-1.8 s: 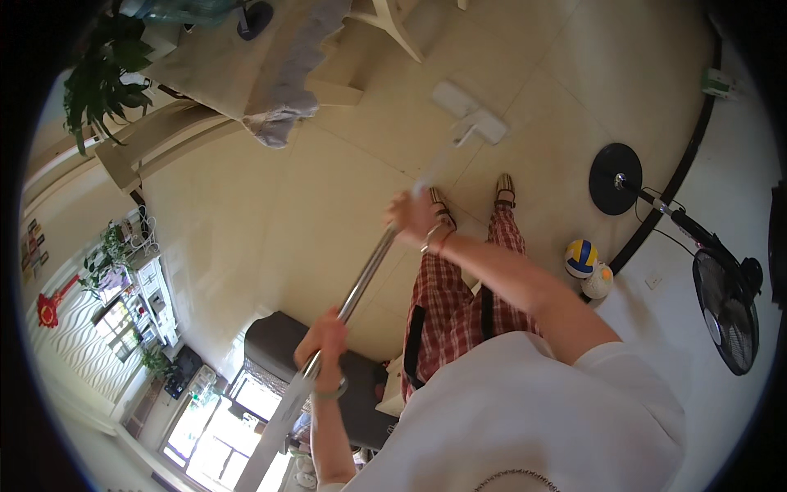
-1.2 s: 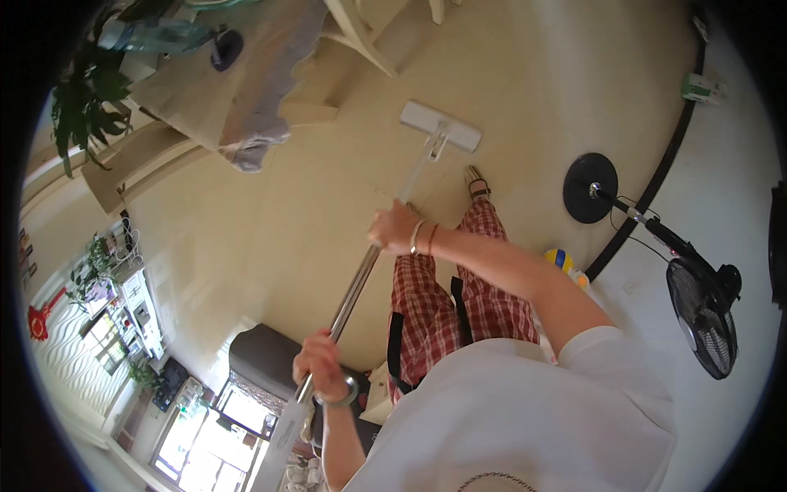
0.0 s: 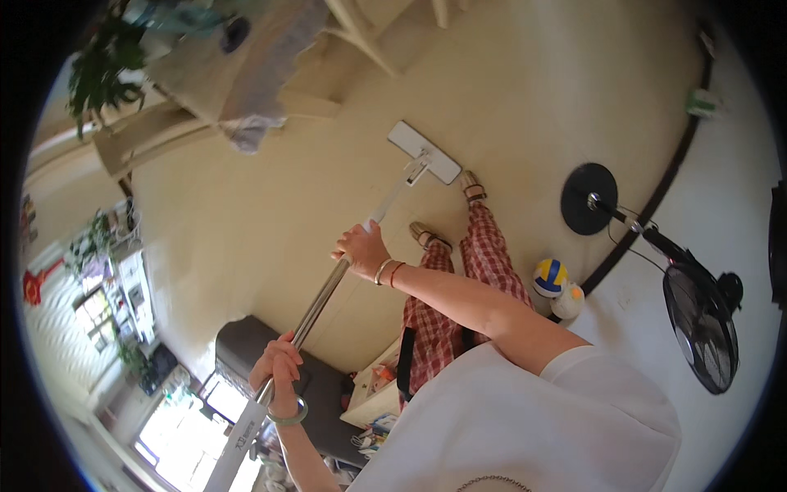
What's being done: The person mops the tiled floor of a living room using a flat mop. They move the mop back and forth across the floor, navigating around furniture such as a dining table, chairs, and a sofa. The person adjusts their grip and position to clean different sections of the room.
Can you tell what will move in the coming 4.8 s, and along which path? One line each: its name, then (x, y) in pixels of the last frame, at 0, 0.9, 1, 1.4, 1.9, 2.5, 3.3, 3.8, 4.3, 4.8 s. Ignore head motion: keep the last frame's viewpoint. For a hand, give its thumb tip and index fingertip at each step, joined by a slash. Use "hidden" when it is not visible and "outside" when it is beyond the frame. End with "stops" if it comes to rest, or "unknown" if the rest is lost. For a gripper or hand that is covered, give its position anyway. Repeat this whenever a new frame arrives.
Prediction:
white flat mop with metal pole: (334, 279) (327, 216) (333, 234) (322, 238) (273, 154) (273, 174) (297, 187) (315, 277) (344, 289) (343, 262)
left hand: (279, 356)/(292, 374) (300, 286)/(302, 313) (302, 302)/(303, 330) (263, 314)/(274, 342) (244, 190)/(255, 211) (205, 211)/(212, 242) (270, 239)/(280, 264) (276, 349)/(287, 370) (321, 373)/(322, 385) (313, 327)/(316, 341)
right hand: (342, 259)/(343, 256) (333, 191)/(342, 193) (338, 205)/(346, 208) (338, 217)/(339, 218) (282, 150)/(291, 145) (291, 169)/(294, 168) (305, 173)/(312, 170) (333, 251)/(335, 250) (364, 253)/(370, 250) (364, 233)/(367, 231)

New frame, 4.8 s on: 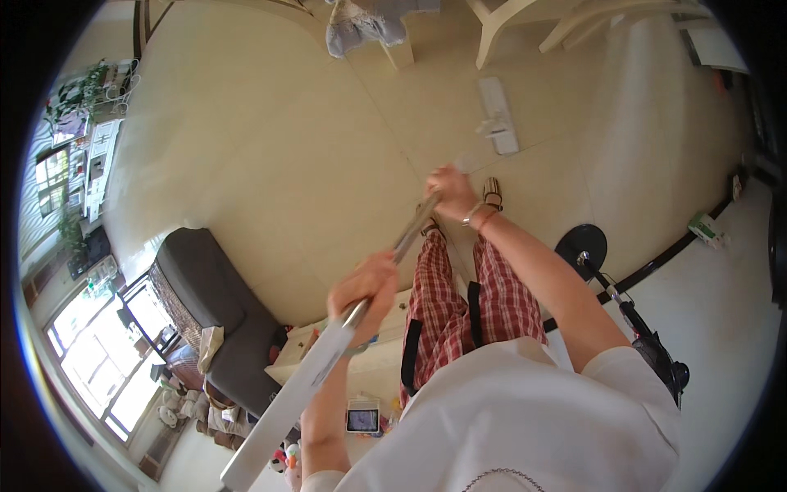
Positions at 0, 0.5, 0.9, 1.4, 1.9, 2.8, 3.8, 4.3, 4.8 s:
white flat mop with metal pole: (418, 220) (327, 256) (495, 201) (402, 240) (333, 264) (485, 246) (454, 267) (495, 322) (395, 279)
left hand: (390, 284)/(384, 302) (294, 340)/(300, 358) (487, 236)/(484, 243) (359, 299)/(358, 313) (301, 339)/(297, 356) (465, 279)/(458, 288) (417, 316)/(402, 329) (485, 353)/(473, 362) (351, 321)/(334, 333)
right hand: (425, 198)/(430, 197) (340, 240)/(346, 233) (501, 184)/(506, 184) (414, 219)/(420, 217) (347, 245)/(349, 237) (491, 221)/(495, 227) (451, 247)/(454, 251) (488, 299)/(491, 296) (395, 257)/(399, 256)

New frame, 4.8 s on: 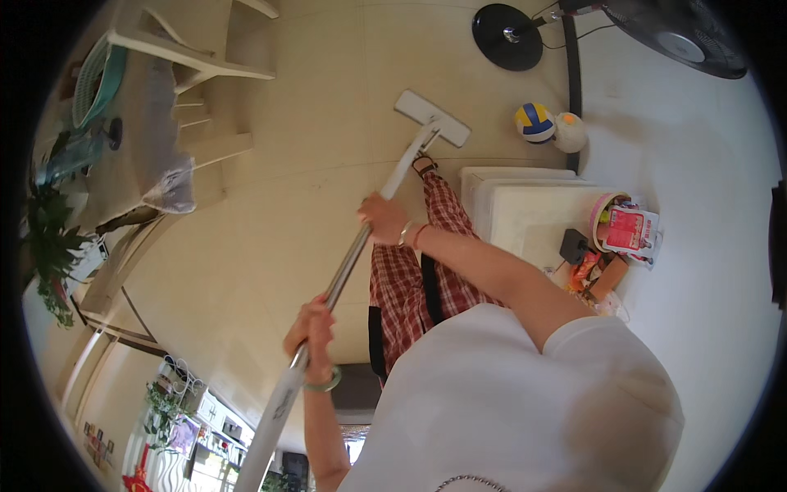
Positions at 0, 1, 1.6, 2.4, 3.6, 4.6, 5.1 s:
white flat mop with metal pole: (357, 247) (431, 249) (513, 221) (381, 246) (393, 217) (277, 346) (287, 236)
left hand: (315, 318)/(324, 339) (392, 301)/(404, 317) (502, 236)/(506, 249) (331, 302)/(339, 321) (380, 281)/(374, 292) (280, 410)/(280, 418) (278, 300)/(280, 309)
right hand: (368, 231)/(369, 226) (439, 239)/(447, 237) (515, 218)/(517, 217) (395, 232)/(396, 229) (406, 185)/(405, 184) (290, 317)/(291, 312) (299, 196)/(301, 196)

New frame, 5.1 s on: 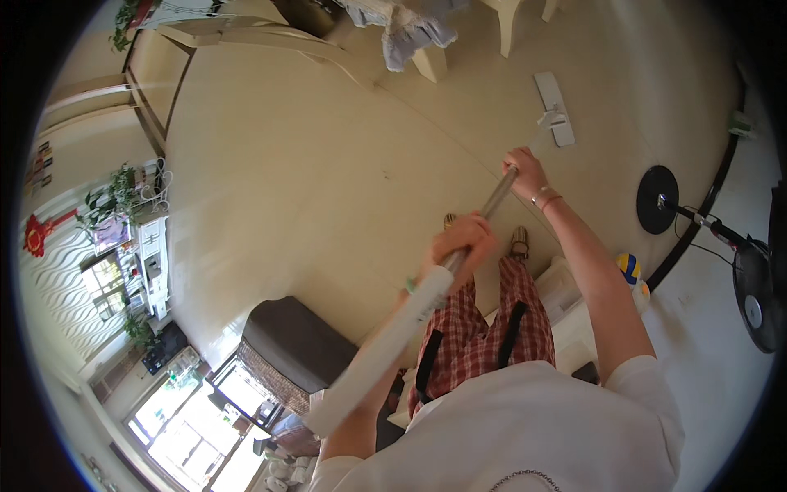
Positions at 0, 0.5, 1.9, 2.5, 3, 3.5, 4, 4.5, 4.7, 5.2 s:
white flat mop with metal pole: (499, 193) (329, 269) (403, 263) (333, 272) (541, 250) (368, 251) (313, 269) (539, 266) (542, 273) (351, 270)
left hand: (485, 243)/(479, 252) (294, 337)/(299, 353) (357, 302)/(351, 315) (283, 336)/(278, 343) (522, 291)/(515, 294) (312, 300)/(309, 309) (260, 333)/(259, 341) (524, 299)/(512, 309) (527, 307)/(514, 316) (287, 312)/(280, 322)
right hand: (504, 169)/(507, 172) (343, 252)/(343, 247) (424, 243)/(430, 244) (351, 253)/(356, 251) (544, 229)/(546, 228) (390, 230)/(391, 230) (330, 251)/(334, 248) (540, 246)/(540, 244) (544, 253)/(544, 252) (365, 250)/(371, 251)

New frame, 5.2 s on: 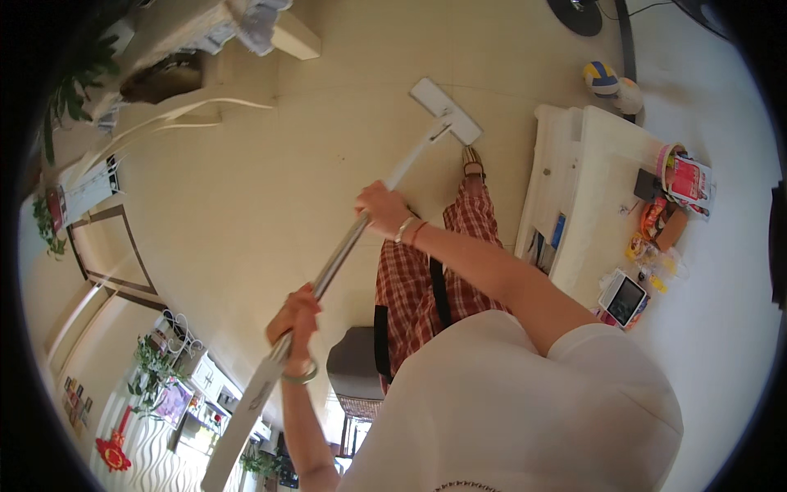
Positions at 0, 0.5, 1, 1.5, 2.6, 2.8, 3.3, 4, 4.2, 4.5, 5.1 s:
white flat mop with metal pole: (352, 236) (290, 282) (456, 243) (468, 285) (328, 344) (402, 341) (455, 373) (444, 389) (406, 377) (346, 370) (294, 349)
left hand: (307, 314)/(312, 333) (244, 362)/(254, 378) (442, 304)/(441, 321) (454, 346)/(446, 362) (310, 414)/(304, 417) (375, 397)/(373, 401) (448, 422)/(439, 429) (438, 424)/(430, 428) (397, 419)/(385, 420) (339, 424)/(325, 428) (295, 410)/(282, 419)
right hand: (359, 218)/(365, 215) (301, 262)/(307, 254) (454, 213)/(458, 211) (462, 252)/(464, 253) (337, 313)/(339, 310) (405, 311)/(408, 311) (446, 343)/(451, 343) (442, 359)/(445, 360) (412, 341)/(413, 346) (355, 321)/(359, 327) (295, 306)/(303, 303)

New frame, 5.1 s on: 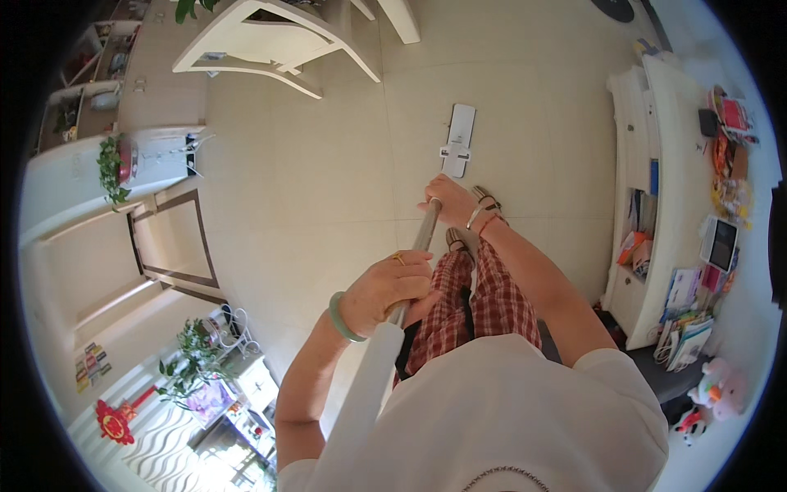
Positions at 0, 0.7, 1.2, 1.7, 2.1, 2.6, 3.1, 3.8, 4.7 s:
white flat mop with metal pole: (428, 224) (432, 179) (306, 275) (317, 269) (411, 146) (336, 202) (276, 274) (400, 148) (290, 271)
left hand: (430, 287)/(404, 298) (403, 210)/(388, 222) (278, 321)/(280, 338) (293, 315)/(292, 328) (382, 174)/(376, 186) (295, 240)/(300, 253) (244, 308)/(244, 323) (361, 151)/(367, 165) (247, 292)/(255, 304)
right hand: (421, 205)/(432, 202) (451, 171)/(452, 169) (329, 263)/(330, 260) (340, 253)/(342, 250) (430, 138)/(434, 137) (363, 189)/(368, 185) (300, 262)/(304, 260) (417, 152)/(423, 152) (321, 233)/(319, 242)

